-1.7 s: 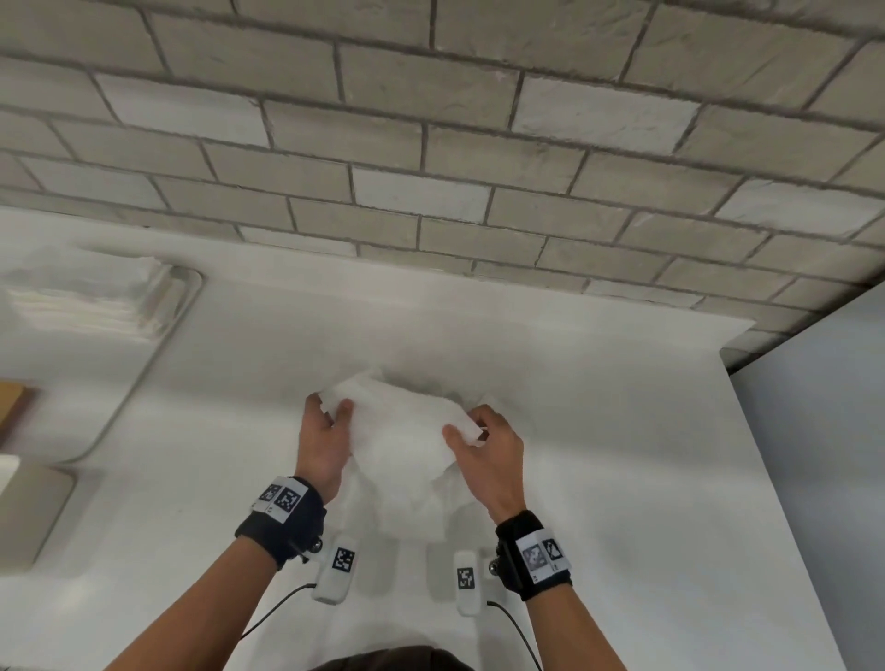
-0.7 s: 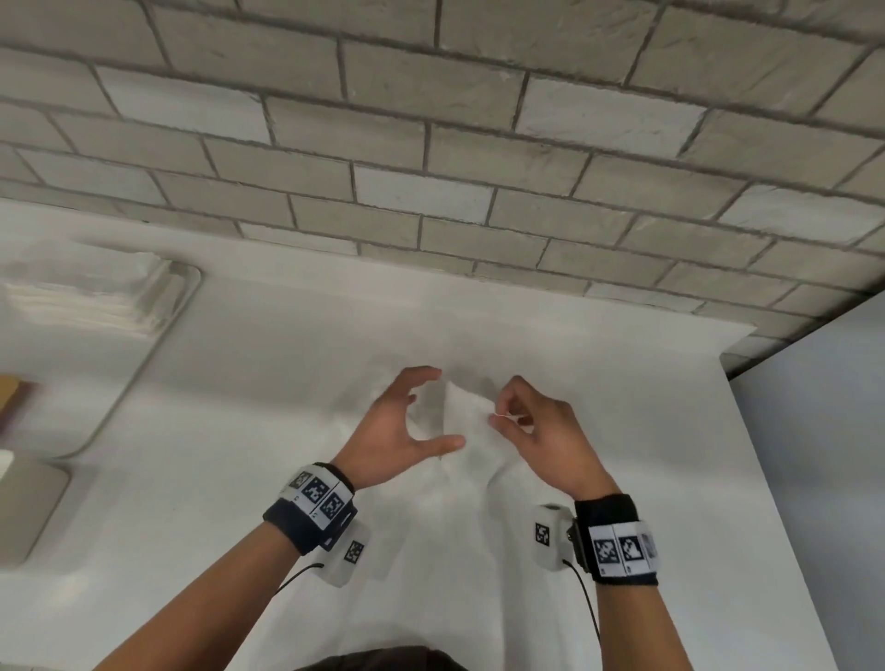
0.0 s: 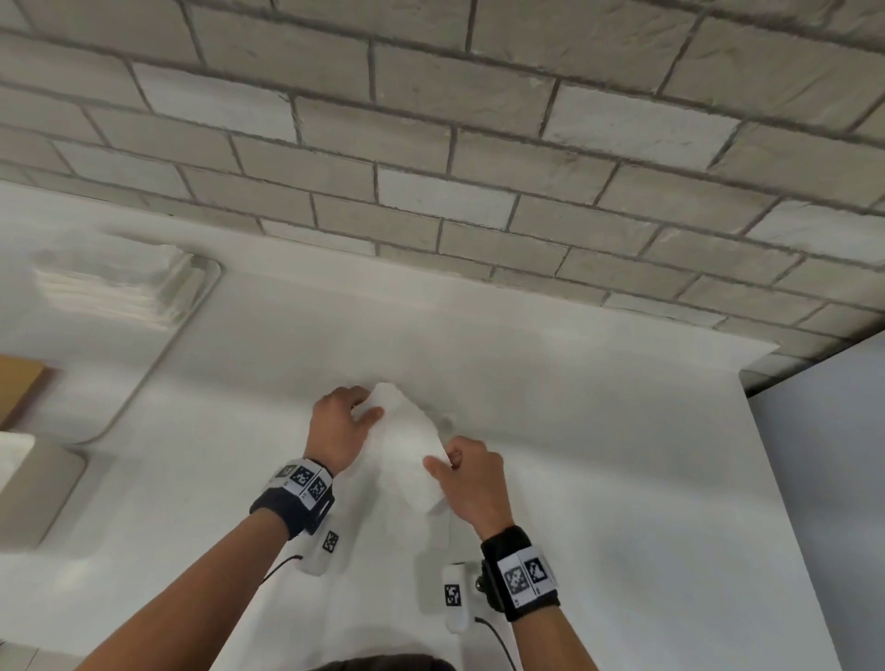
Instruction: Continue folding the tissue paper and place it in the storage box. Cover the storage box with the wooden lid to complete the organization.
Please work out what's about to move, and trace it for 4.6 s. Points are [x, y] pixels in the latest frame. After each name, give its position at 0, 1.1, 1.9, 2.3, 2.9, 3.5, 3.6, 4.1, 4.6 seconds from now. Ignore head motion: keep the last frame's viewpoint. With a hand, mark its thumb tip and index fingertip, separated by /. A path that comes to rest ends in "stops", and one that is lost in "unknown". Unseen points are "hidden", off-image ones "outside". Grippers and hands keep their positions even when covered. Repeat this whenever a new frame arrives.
white tissue sheet: [408, 443] [431, 413] [429, 471] [372, 439] outside outside [14, 476] [40, 487] [35, 489]
left hand: [379, 411]/[369, 405] [439, 373]/[438, 340] [427, 435]/[430, 428] [345, 424]/[351, 399] outside outside outside outside outside
right hand: [430, 458]/[446, 473] [438, 428]/[440, 414] [434, 489]/[463, 502] [343, 476]/[369, 452] outside outside outside outside outside

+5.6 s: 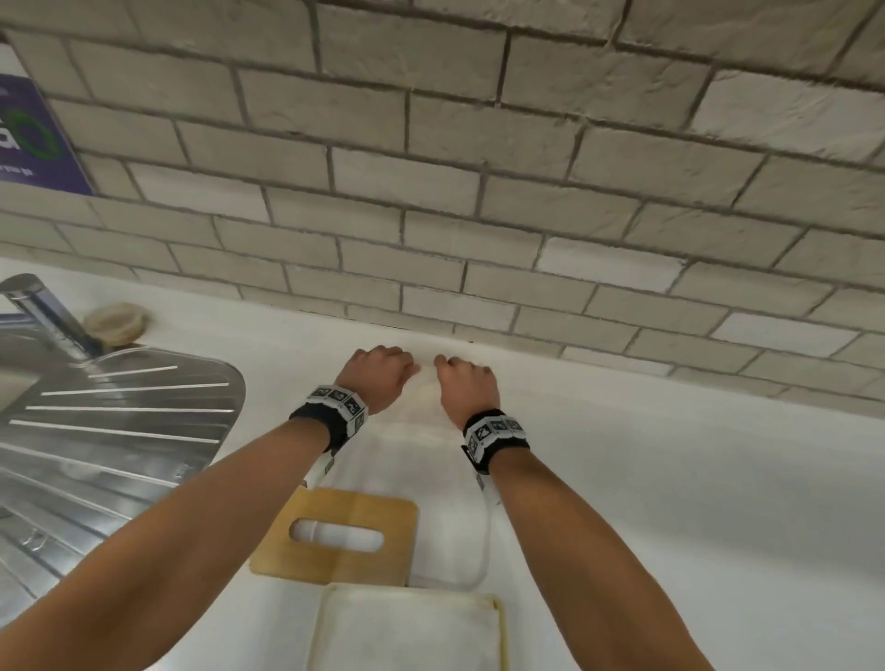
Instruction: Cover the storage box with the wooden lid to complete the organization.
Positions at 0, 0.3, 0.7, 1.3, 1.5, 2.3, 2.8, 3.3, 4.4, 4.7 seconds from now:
bunch of folded white tissues: [423, 385] [422, 380] [411, 546] [421, 627] [414, 636] [414, 642] [404, 655] [404, 655] hidden hidden
bunch of folded white tissues: hidden hidden [422, 414] [422, 414] [422, 414] [422, 414] [433, 408] [434, 401] outside outside
left hand: [417, 368]/[406, 364] [399, 366]/[397, 336] [338, 532]/[347, 512] [344, 636]/[348, 583] outside/[398, 664] outside/[363, 636] [415, 423]/[418, 395] [415, 383]/[418, 378] [335, 640]/[323, 598] [336, 641]/[327, 587]
right hand: [458, 380]/[446, 362] [451, 371]/[452, 341] [470, 573]/[513, 501] [491, 640]/[504, 586] [404, 667]/[407, 627] outside/[452, 666] [448, 419]/[451, 399] [461, 402]/[453, 386] [494, 656]/[517, 604] [491, 661]/[507, 611]

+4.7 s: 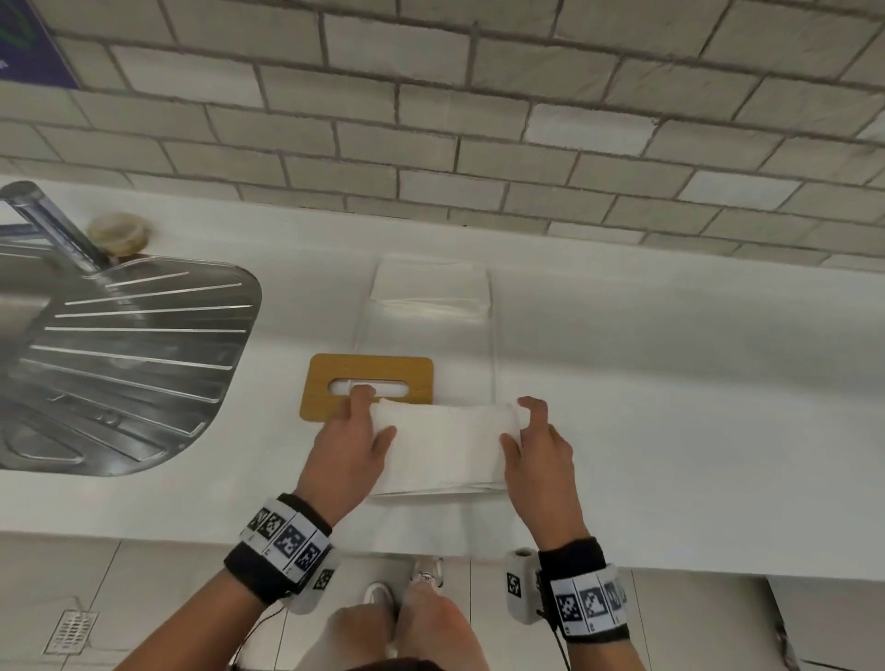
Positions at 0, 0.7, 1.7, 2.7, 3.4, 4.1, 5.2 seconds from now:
bunch of folded white tissues: [441, 447] [441, 449] [442, 440] [442, 440] [442, 440] [442, 440] [404, 432]
slotted wooden lid: [368, 386] [368, 386] [373, 389] [462, 449] [436, 446] stops
left hand: [390, 437]/[376, 403] [373, 457]/[417, 436] [356, 440]/[384, 352] [454, 509]/[456, 409] [447, 502]/[415, 394] [440, 504]/[415, 409] [433, 497]/[411, 408]
right hand: [508, 439]/[517, 405] [493, 474]/[463, 439] [431, 473]/[400, 452] [474, 512]/[476, 398] [454, 431]/[469, 384] [458, 431]/[466, 409] [431, 428]/[436, 432]

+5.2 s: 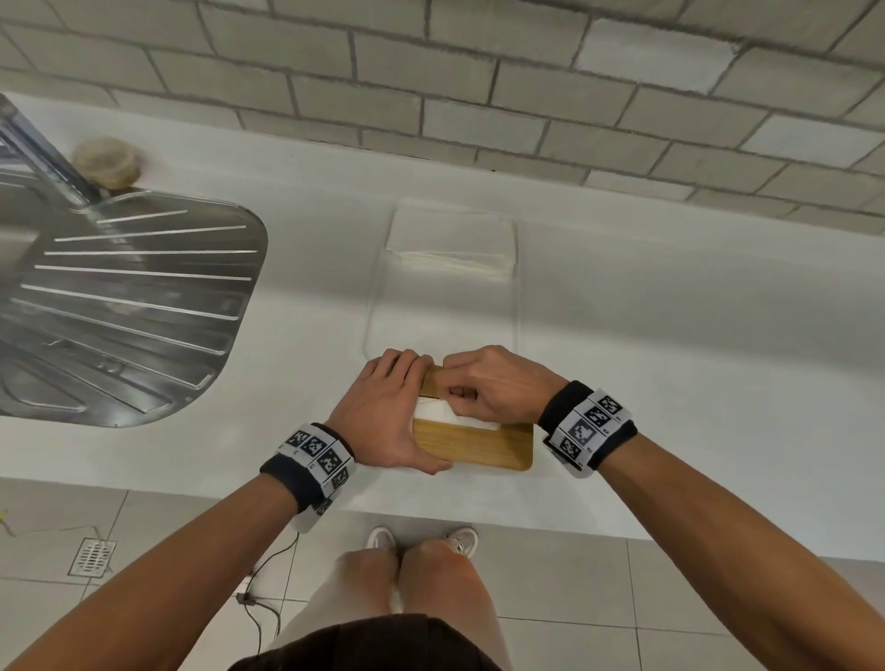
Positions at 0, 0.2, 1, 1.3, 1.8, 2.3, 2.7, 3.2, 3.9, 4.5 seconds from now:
bunch of folded white tissues: [440, 411] [435, 412] [449, 409] [425, 408] [430, 398] [452, 406] [465, 406] [453, 412] [463, 420] [466, 407]
left hand: [455, 467]/[432, 372] [454, 467]/[430, 375] [454, 468]/[431, 374] [454, 466]/[431, 374] [452, 467]/[430, 369] [452, 468]/[431, 366] [454, 413]/[409, 388] [415, 374]/[401, 362] [417, 399]/[427, 371] [393, 354]/[417, 365]
right hand: [455, 395]/[461, 401] [450, 412]/[440, 406] [450, 375]/[453, 375] [436, 403]/[441, 397] [452, 399]/[463, 392] [500, 406]/[507, 405] [470, 412]/[513, 396] [497, 412]/[509, 400] [492, 404]/[488, 379] [519, 372]/[503, 372]

